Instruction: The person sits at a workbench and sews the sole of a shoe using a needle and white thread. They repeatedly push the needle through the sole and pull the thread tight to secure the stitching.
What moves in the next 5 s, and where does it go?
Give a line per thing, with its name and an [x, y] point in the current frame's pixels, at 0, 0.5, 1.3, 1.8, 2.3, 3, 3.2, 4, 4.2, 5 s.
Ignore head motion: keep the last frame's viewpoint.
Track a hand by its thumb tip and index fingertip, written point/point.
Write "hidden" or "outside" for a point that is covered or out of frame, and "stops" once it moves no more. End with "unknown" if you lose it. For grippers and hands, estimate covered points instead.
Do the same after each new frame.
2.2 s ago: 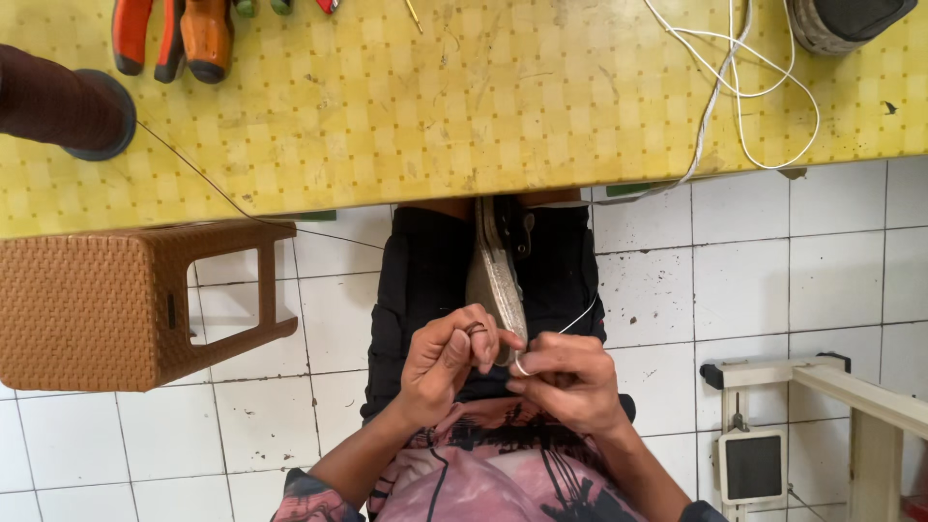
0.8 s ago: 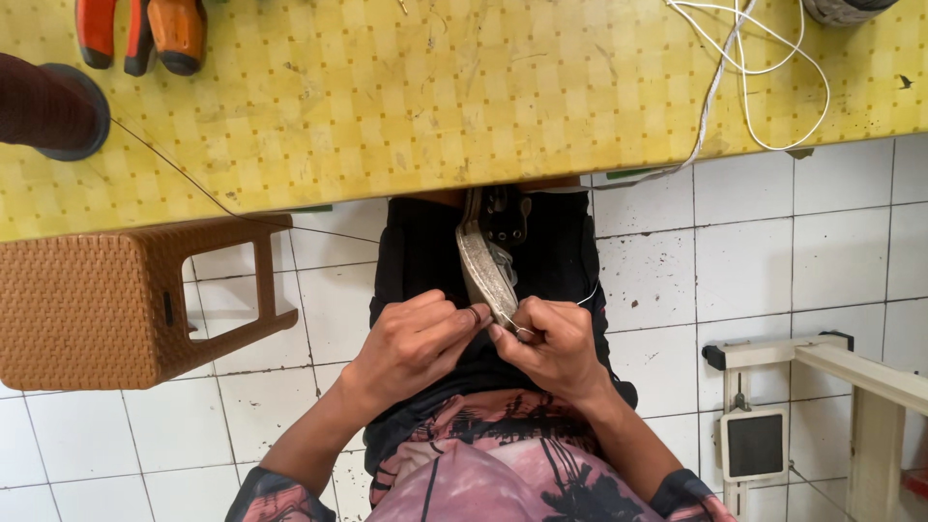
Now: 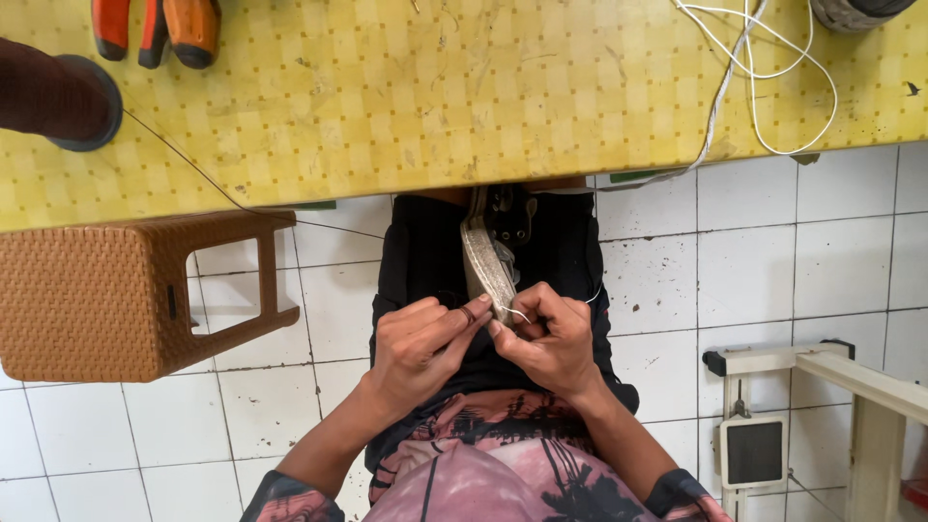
dark sneaker with white-edged brown sole: [492, 261] [493, 262] [488, 260] [490, 257] [494, 260] [504, 256] [506, 256] [511, 256] stops
dark-handled stitching awl: hidden hidden [560, 344] [570, 336] [577, 339] [591, 312] [599, 318] [594, 316] [613, 319] hidden
white thread: [518, 315] [531, 304] [533, 267] [533, 267] [533, 267] [533, 267] [533, 267] [533, 267] [533, 267] hidden
left hand: [482, 312]/[487, 314] [519, 325]/[488, 301] [508, 313]/[477, 304] [511, 300]/[489, 296] [517, 307]/[495, 299] [532, 302]/[531, 313] [535, 302]/[533, 316] [544, 309]/[540, 319] [544, 320]/[534, 315] [553, 308]/[543, 316]
right hand: [488, 321]/[515, 325] [535, 311]/[527, 297] [519, 321]/[509, 306] [528, 309]/[512, 304] [543, 310]/[523, 308] [573, 304]/[541, 274] [568, 297]/[534, 285] [558, 306]/[545, 292] [576, 306]/[577, 284] [592, 311]/[591, 325]

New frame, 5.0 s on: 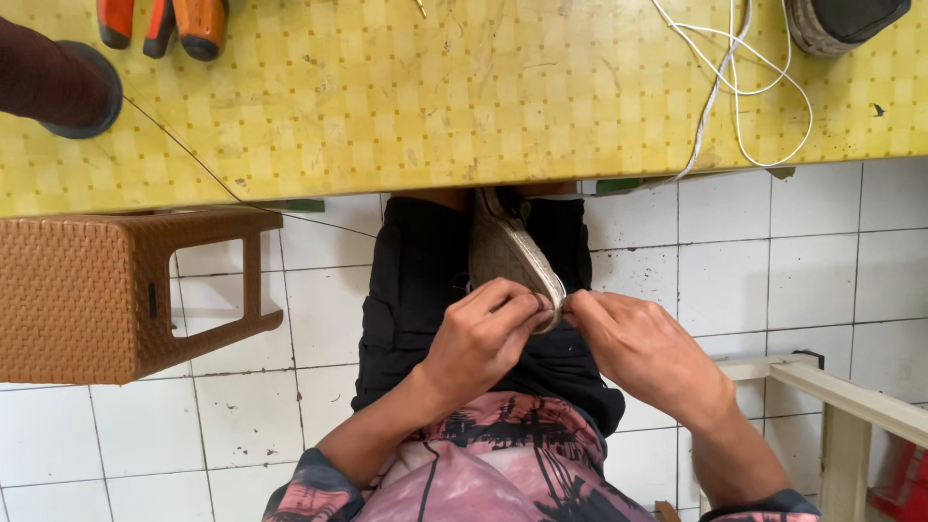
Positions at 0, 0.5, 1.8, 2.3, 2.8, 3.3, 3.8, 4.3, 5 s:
dark sneaker with white-edged brown sole: [513, 258] [517, 260] [529, 258] [531, 262] [532, 271] [535, 272] [538, 294] [523, 309] [523, 295]
dark-handled stitching awl: hidden hidden [605, 369] [619, 325] [623, 345] [651, 342] [633, 354] [597, 351] [657, 317]
white thread: hidden hidden [570, 297] [579, 293] [583, 308] [583, 299] [576, 282] [555, 320] [573, 291]
left hand: [548, 307]/[539, 315] [550, 314]/[540, 327] [557, 320]/[504, 330] [555, 315]/[511, 321] [577, 328]/[567, 271] [580, 317]/[564, 266] [583, 349]/[538, 280] [568, 375]/[517, 293] [529, 311]/[504, 313]
right hand: [585, 312]/[583, 326] [583, 298]/[570, 305] [565, 392]/[579, 374] [579, 298]/[575, 306] [576, 333]/[613, 362] [599, 332]/[602, 313] [587, 311]/[578, 298] [569, 318]/[560, 332] [647, 310]/[642, 271]

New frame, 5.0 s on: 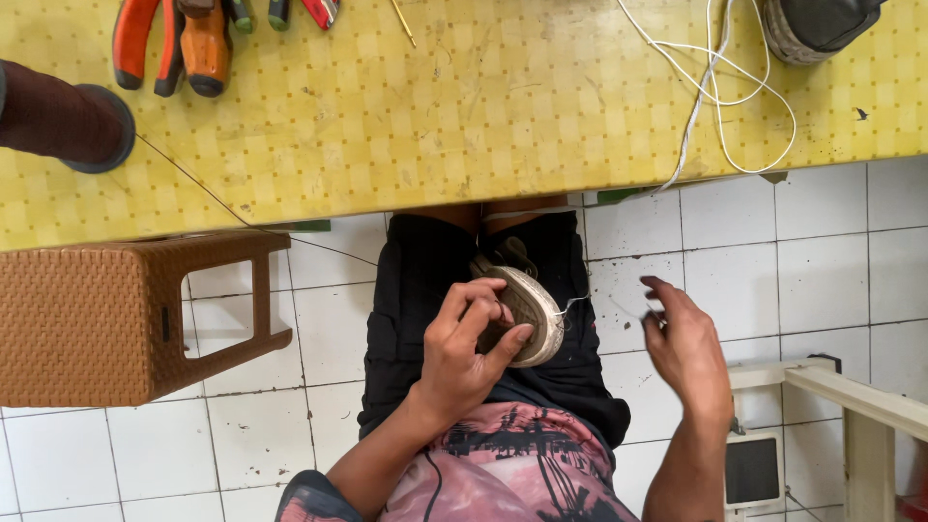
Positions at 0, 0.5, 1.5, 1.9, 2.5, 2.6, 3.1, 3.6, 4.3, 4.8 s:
dark sneaker with white-edged brown sole: [522, 307] [515, 308] [509, 311] [509, 310] [505, 304] [506, 302] [500, 307] [504, 311] [507, 311] [515, 314]
dark-handled stitching awl: [660, 325] hidden hidden hidden hidden hidden [637, 300] [593, 376] [602, 368] [614, 360]
white thread: [574, 302] [563, 341] [582, 315] [573, 315] [567, 304] [570, 302] [561, 325] [552, 293] stops
left hand: [529, 324]/[505, 326] [502, 343]/[471, 363] [506, 367]/[508, 361] [515, 365]/[518, 351] [495, 358]/[512, 337] [501, 354]/[506, 337] [519, 360]/[497, 296] [526, 366]/[503, 283] [533, 371]/[512, 287] [545, 367]/[524, 289]
right hand: [649, 319]/[643, 280] [526, 352]/[581, 360] [504, 390]/[559, 389] [510, 381]/[567, 400] [514, 348]/[564, 377] [507, 358]/[563, 380] [625, 292]/[623, 248] [550, 357]/[534, 337] [560, 356]/[539, 337] [578, 351]/[553, 335]

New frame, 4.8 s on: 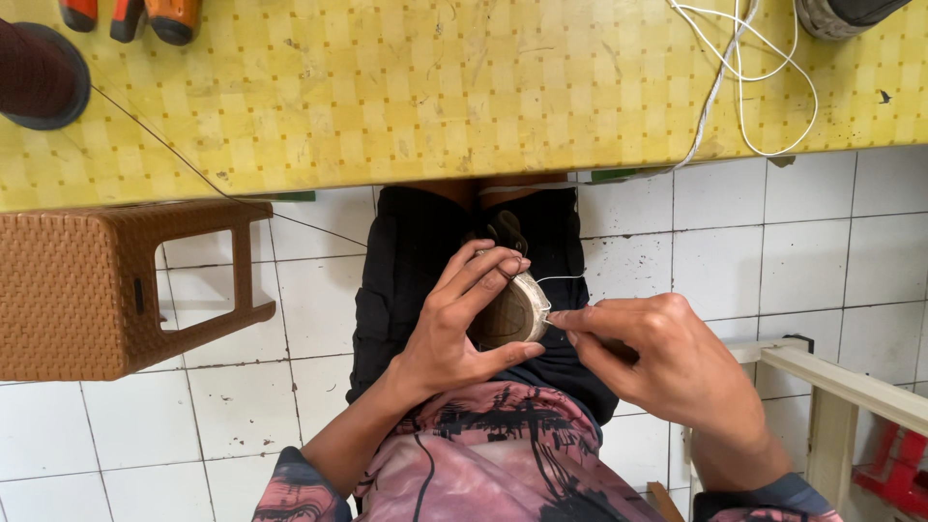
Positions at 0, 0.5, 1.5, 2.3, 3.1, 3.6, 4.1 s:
dark sneaker with white-edged brown sole: [515, 297] [520, 301] [531, 303] stops
dark-handled stitching awl: [615, 347] [608, 332] [615, 327] hidden [621, 331] [624, 332] [614, 321]
left hand: [544, 352]/[525, 270] [555, 348]/[538, 268] [573, 354]/[563, 269] [575, 343]/[566, 267] stops
right hand: [578, 337]/[552, 319] [576, 327]/[530, 297] [580, 321]/[561, 303] [596, 307]/[591, 318] [598, 319]/[572, 321] [583, 318]/[576, 327] [580, 316]/[567, 314]

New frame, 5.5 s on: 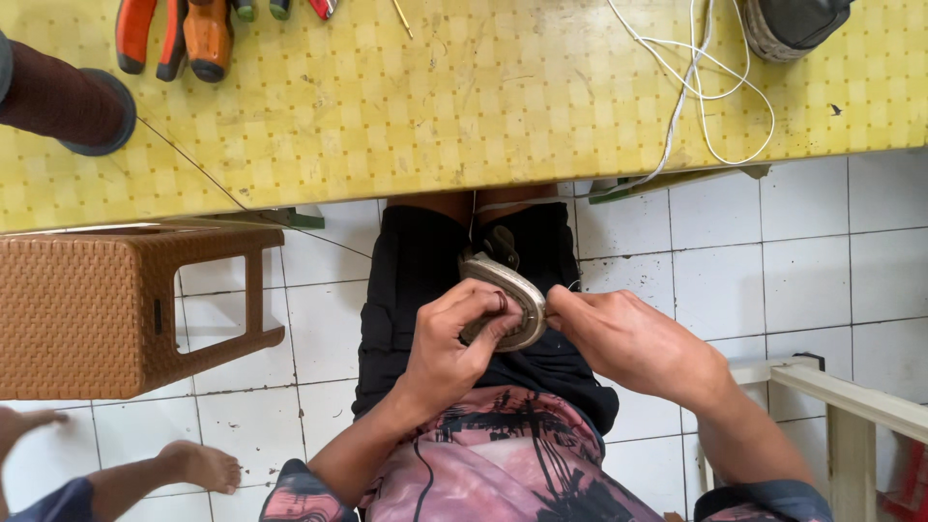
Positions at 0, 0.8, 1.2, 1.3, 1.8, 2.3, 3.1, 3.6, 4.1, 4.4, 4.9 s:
dark sneaker with white-edged brown sole: [508, 296] [500, 290] [499, 290] [511, 301] [513, 290] [513, 284] [520, 281] [513, 280] [512, 279] [515, 280] [519, 283]
dark-handled stitching awl: [555, 316] hidden hidden hidden [631, 305] [587, 343] [600, 337] [608, 368] [589, 343] [594, 343] [600, 306]
white thread: [571, 284] [551, 291] [550, 288] [554, 288] [562, 287] [552, 273] [567, 278] [565, 278] [560, 278] stops
left hand: [521, 315]/[511, 323] [509, 325]/[511, 324] [531, 325]/[518, 329] [551, 335]/[512, 313] [551, 316]/[529, 288] [548, 302]/[509, 289] [561, 307]/[499, 314] [553, 304]/[492, 312] [546, 301]/[488, 313] [554, 304]/[497, 312] [557, 312]/[500, 315]
right hand: [568, 319]/[557, 322] [562, 312]/[555, 317] [571, 297]/[544, 300] [577, 296]/[544, 298] [652, 297]/[628, 300] [603, 312]/[600, 325] [613, 293]/[595, 315] [610, 385]/[582, 277] [529, 325]/[543, 314] [565, 324]/[560, 342] [561, 267]/[556, 266]

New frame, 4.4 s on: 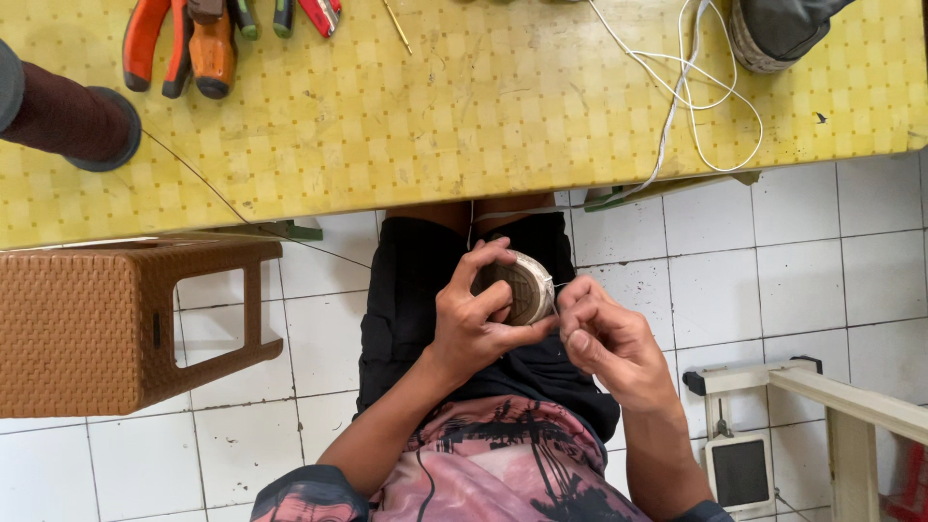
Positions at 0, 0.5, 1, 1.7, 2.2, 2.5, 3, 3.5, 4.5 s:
dark sneaker with white-edged brown sole: [518, 287] [522, 290] [533, 308] [519, 296] [500, 301] [499, 302] [497, 304] [500, 291] [482, 291]
dark-handled stitching awl: [597, 348] [602, 312] hidden hidden hidden hidden hidden hidden hidden
white thread: [560, 287] [558, 284] [614, 359] [569, 315] [545, 315] [555, 315] [527, 334] [531, 317] [518, 318]
left hand: [556, 310]/[500, 319] [559, 318]/[504, 322] [575, 336]/[538, 341] [533, 296]/[499, 318] [504, 302]/[467, 310] [434, 284]/[395, 292] [366, 308]/[396, 352] [506, 316]/[506, 310] [480, 322]/[489, 324]
right hand: [568, 329]/[563, 347] [563, 274]/[558, 273] [634, 376]/[631, 378] [612, 302]/[599, 279] [508, 318]/[556, 337] [522, 318]/[574, 344] [495, 339]/[528, 356] [500, 337]/[535, 331] [486, 324]/[545, 339]

